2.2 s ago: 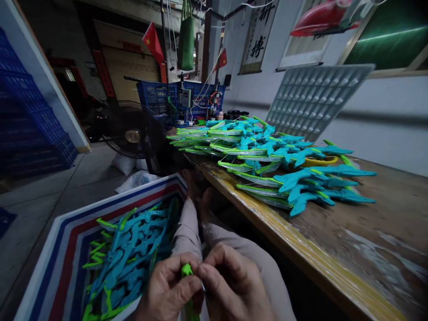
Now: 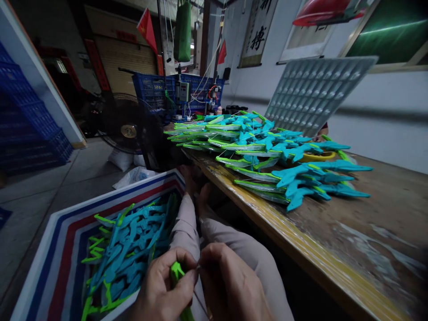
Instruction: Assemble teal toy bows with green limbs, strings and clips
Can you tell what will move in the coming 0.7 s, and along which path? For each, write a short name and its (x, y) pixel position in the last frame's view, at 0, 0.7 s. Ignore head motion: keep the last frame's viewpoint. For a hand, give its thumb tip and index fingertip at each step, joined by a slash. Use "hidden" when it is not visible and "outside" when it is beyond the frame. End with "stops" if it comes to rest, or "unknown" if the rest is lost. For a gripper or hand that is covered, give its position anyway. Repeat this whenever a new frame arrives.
white string: (199, 267) (191, 300)
left hand: (199, 269)/(191, 273) (192, 273)/(189, 279)
right hand: (209, 263)/(203, 268) (202, 272)/(198, 285)

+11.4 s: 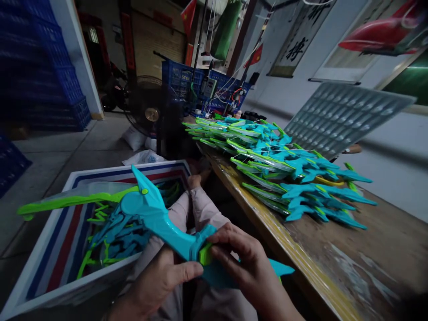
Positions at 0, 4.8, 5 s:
teal toy bow with green limbs: (181, 239) (217, 281) (217, 286)
right hand: (212, 246)/(210, 252) outside/(247, 296) outside/(243, 297)

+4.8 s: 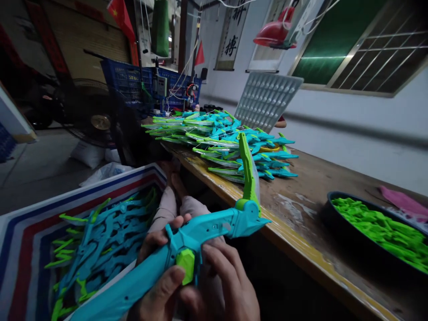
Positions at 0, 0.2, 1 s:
green plastic clip: hidden (187, 260) (188, 270)
right hand: (188, 290)/(201, 249) (192, 278)/(190, 248) (194, 292)/(199, 252)

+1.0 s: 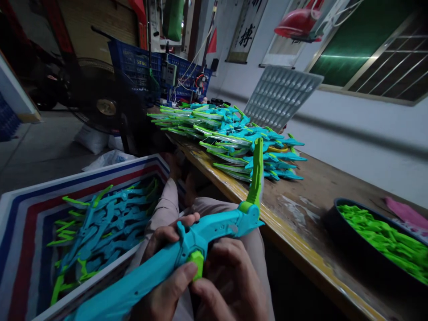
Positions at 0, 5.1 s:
right hand: (202, 288)/(208, 248) (274, 234)/(265, 230)

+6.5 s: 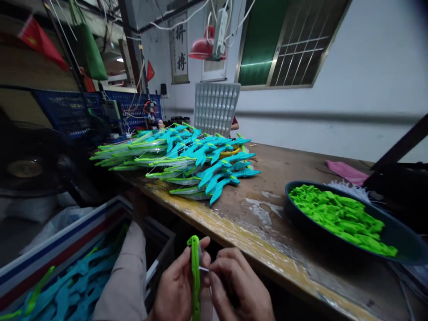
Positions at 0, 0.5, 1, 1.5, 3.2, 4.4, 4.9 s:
teal toy bow with green limbs: (195, 281) (207, 318) outside outside hidden outside outside
white string: (204, 269) (208, 266) (213, 275) (218, 273) hidden outside outside
left hand: (193, 250)/(207, 243) (208, 265)/(217, 247) (218, 270)/(226, 251) (218, 269)/(227, 252) unknown
right hand: (218, 271)/(209, 278) (218, 277)/(208, 274) (224, 286)/(214, 291) (227, 284)/(218, 286) outside outside outside

